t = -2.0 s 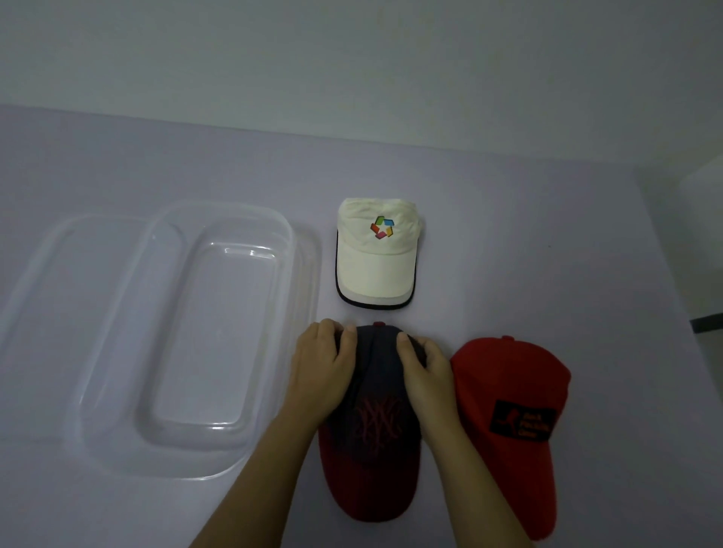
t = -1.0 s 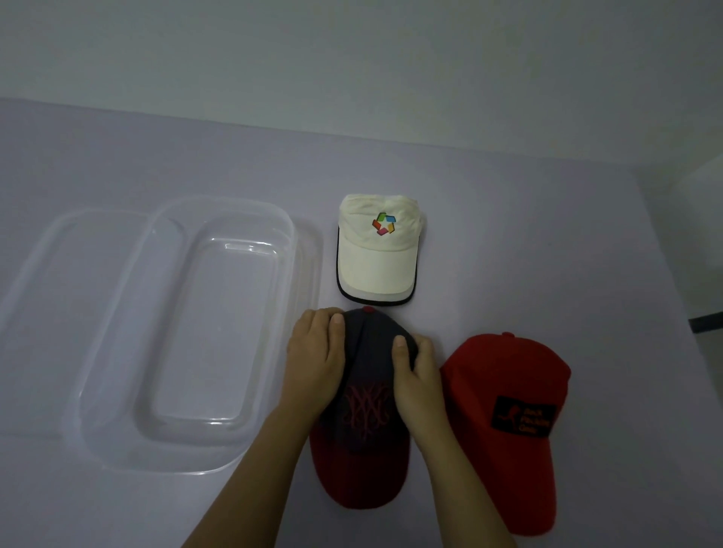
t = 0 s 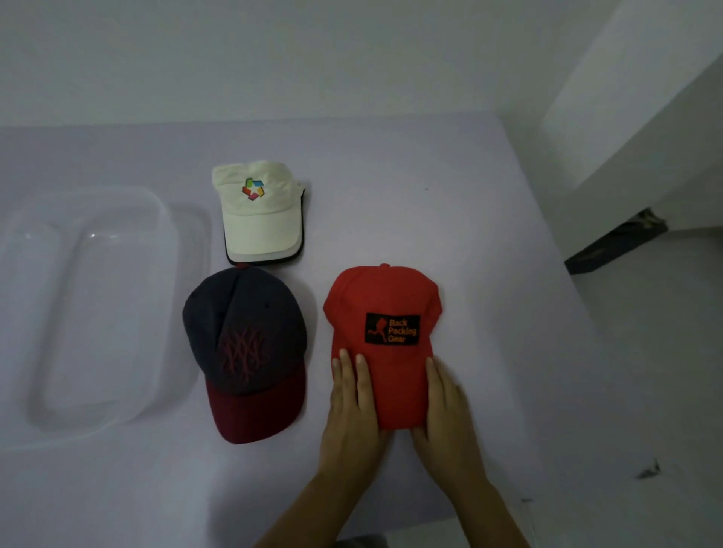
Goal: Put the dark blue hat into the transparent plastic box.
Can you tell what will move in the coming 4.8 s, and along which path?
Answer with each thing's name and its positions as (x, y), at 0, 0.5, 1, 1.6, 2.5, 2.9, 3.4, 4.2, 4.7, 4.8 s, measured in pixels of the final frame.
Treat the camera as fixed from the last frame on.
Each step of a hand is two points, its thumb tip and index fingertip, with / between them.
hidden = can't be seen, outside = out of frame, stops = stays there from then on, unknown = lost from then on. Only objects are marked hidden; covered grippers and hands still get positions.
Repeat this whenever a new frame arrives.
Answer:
dark blue cap with maroon brim: (246, 351) (246, 351) (246, 351) (246, 351) (235, 361) (246, 321) (203, 324) (2, 344) (68, 339) (73, 338)
left hand: (396, 410)/(357, 349) (397, 398)/(359, 342) (381, 411)/(353, 343) (255, 364)/(219, 314) (203, 324)/(209, 307) (209, 314)/(243, 315) (118, 293)/(181, 267) outside (19, 295)/(28, 286) (22, 289)/(30, 287)
right hand: (409, 402)/(428, 359) (400, 384)/(415, 341) (409, 397)/(422, 344) (335, 374)/(330, 333) (213, 337)/(243, 298) (224, 291)/(237, 248) (202, 289)/(214, 230) outside/(43, 267) (59, 308)/(133, 270) (71, 303)/(143, 270)

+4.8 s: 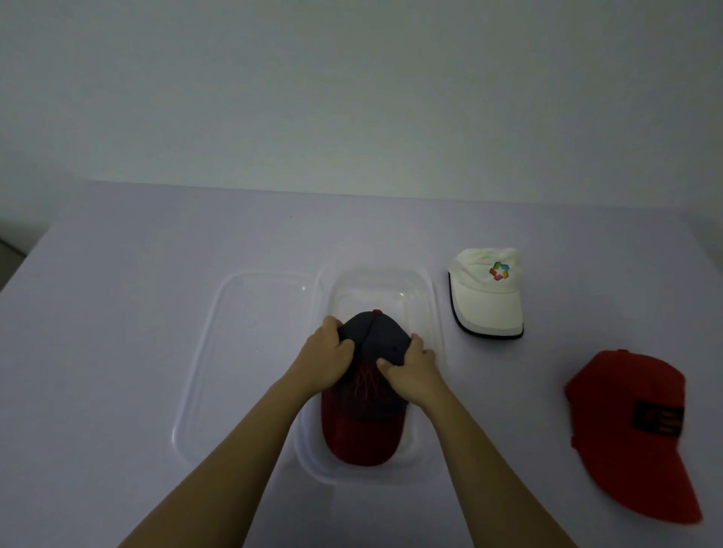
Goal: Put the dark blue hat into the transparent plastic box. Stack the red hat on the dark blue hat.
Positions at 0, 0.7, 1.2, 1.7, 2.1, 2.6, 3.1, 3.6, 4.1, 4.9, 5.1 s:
red cap with black patch: (630, 433) (630, 433) (630, 433) (617, 430) (617, 431) (616, 438) (583, 405) (387, 286) (346, 225) (370, 296) (369, 295)
left hand: (346, 341)/(346, 339) (333, 323)/(343, 336) (395, 289)/(391, 265) (594, 375)/(554, 363) (665, 401)/(608, 382) (648, 399)/(604, 386) (616, 371)/(576, 363) (389, 270)/(383, 251) (333, 206)/(323, 188) (362, 295)/(343, 263) (363, 295)/(344, 263)
right hand: (377, 357)/(413, 332) (348, 368)/(395, 318) (428, 334)/(448, 292) (698, 407)/(711, 389) (682, 430)/(677, 399) (692, 439)/(657, 402) (667, 412)/(612, 361) (462, 305)/(451, 293) (355, 388)/(394, 308) (388, 363)/(427, 300) (401, 326)/(414, 299)

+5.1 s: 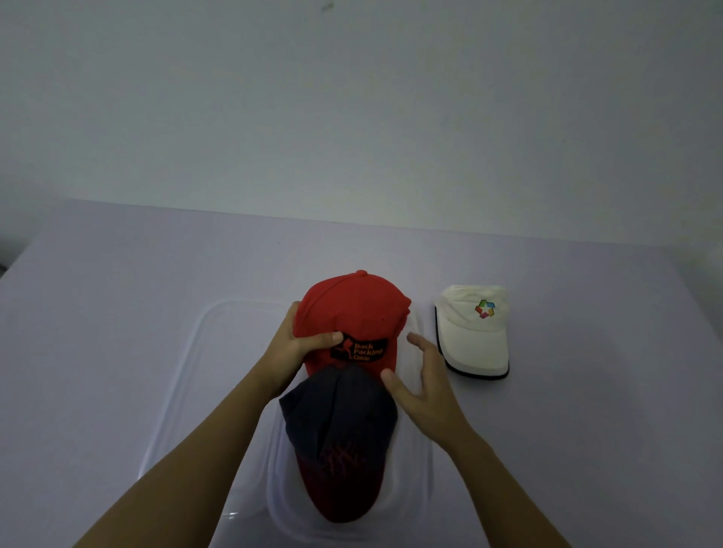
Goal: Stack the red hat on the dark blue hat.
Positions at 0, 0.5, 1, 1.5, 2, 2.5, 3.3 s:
dark blue cap with maroon brim: (340, 441) (353, 438) (352, 440) (351, 441) (350, 439) (348, 439) (354, 434)
red cap with black patch: (352, 331) (359, 332) (358, 343) (355, 344) (358, 350) (360, 348) (377, 343)
left hand: (343, 339)/(326, 302) (350, 341)/(335, 307) (330, 341)/(337, 344) (358, 332)/(358, 320) (350, 345)/(372, 335) (350, 347)/(366, 335) (364, 338)/(342, 310)
right hand: (380, 374)/(396, 342) (388, 398)/(386, 391) (395, 379)/(387, 385) (393, 378)/(388, 379) (392, 378)/(388, 384) (390, 372)/(391, 382) (395, 354)/(406, 324)

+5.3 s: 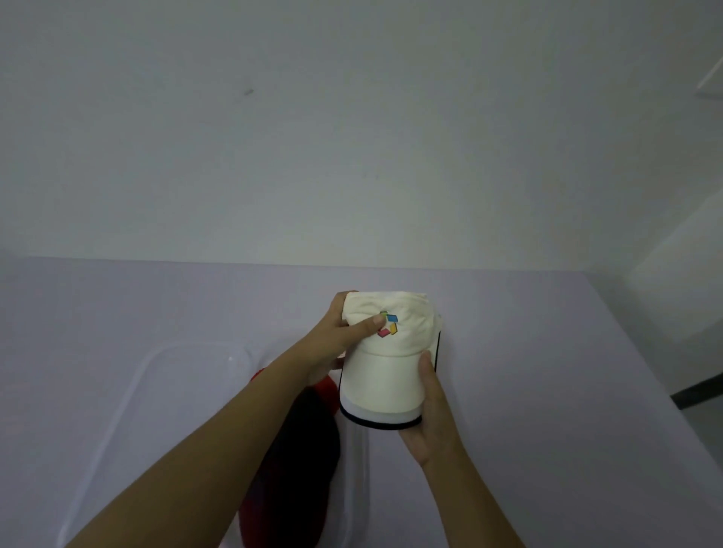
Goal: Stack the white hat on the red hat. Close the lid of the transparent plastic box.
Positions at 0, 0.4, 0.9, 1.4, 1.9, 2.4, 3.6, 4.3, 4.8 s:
dark blue cap with maroon brim: (296, 463) (296, 463) (287, 472) (266, 479) (266, 471) stops
red cap with black patch: (323, 389) (323, 389) (262, 377) (250, 396) (259, 382) stops
white cap with colorful logo: (387, 357) (303, 326) (255, 293) (278, 323) (284, 353) (293, 357) (280, 353) stops
transparent plastic lid: (164, 441) (164, 441) (164, 441) (164, 441) (164, 441) (164, 441) (162, 449) (73, 337) (272, 446)
left hand: (383, 316)/(372, 300) (296, 291)/(294, 272) (239, 264)/(221, 247) (275, 318)/(246, 296) (272, 349)/(258, 342) (276, 356)/(254, 357) (147, 454)/(79, 470) (59, 354)/outside (222, 428)/(200, 405)
right hand: (418, 350)/(397, 335) (357, 324)/(329, 323) (251, 416)/(295, 363) (238, 450)/(268, 372) (314, 348)/(313, 323) (312, 345)/(322, 345) (242, 449)/(267, 398) (265, 383)/(292, 352) (315, 435)/(347, 412)

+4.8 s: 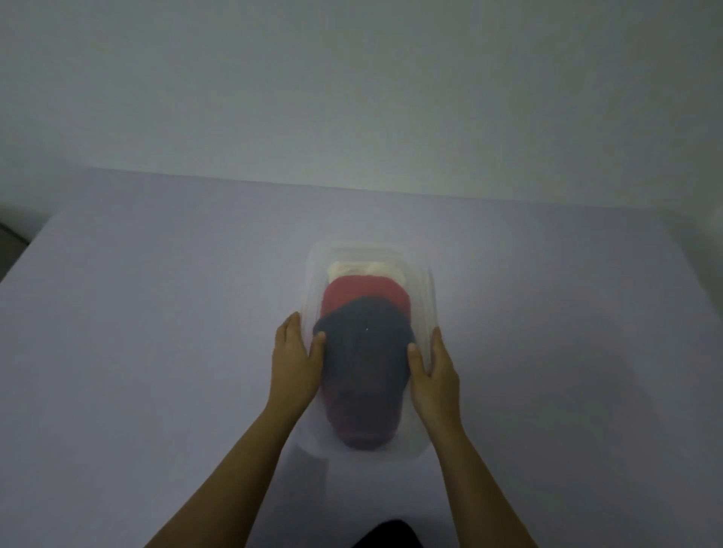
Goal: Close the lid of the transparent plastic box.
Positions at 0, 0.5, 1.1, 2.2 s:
dark blue cap with maroon brim: (365, 371) (365, 371) (365, 371) (390, 242)
red cap with black patch: (365, 289) (365, 289) (365, 289) (393, 178)
white cap with colorful logo: (366, 269) (366, 269) (366, 269) (393, 169)
transparent plastic box: (367, 357) (367, 357) (367, 357) (391, 238)
transparent plastic lid: (367, 350) (364, 350) (362, 348) (393, 227)
left hand: (321, 331)/(294, 312) (323, 329)/(302, 301) (317, 375)/(282, 352) (358, 248)/(343, 251)
right hand: (410, 343)/(434, 327) (408, 342)/(433, 329) (413, 371)/(436, 360) (431, 253)/(437, 253)

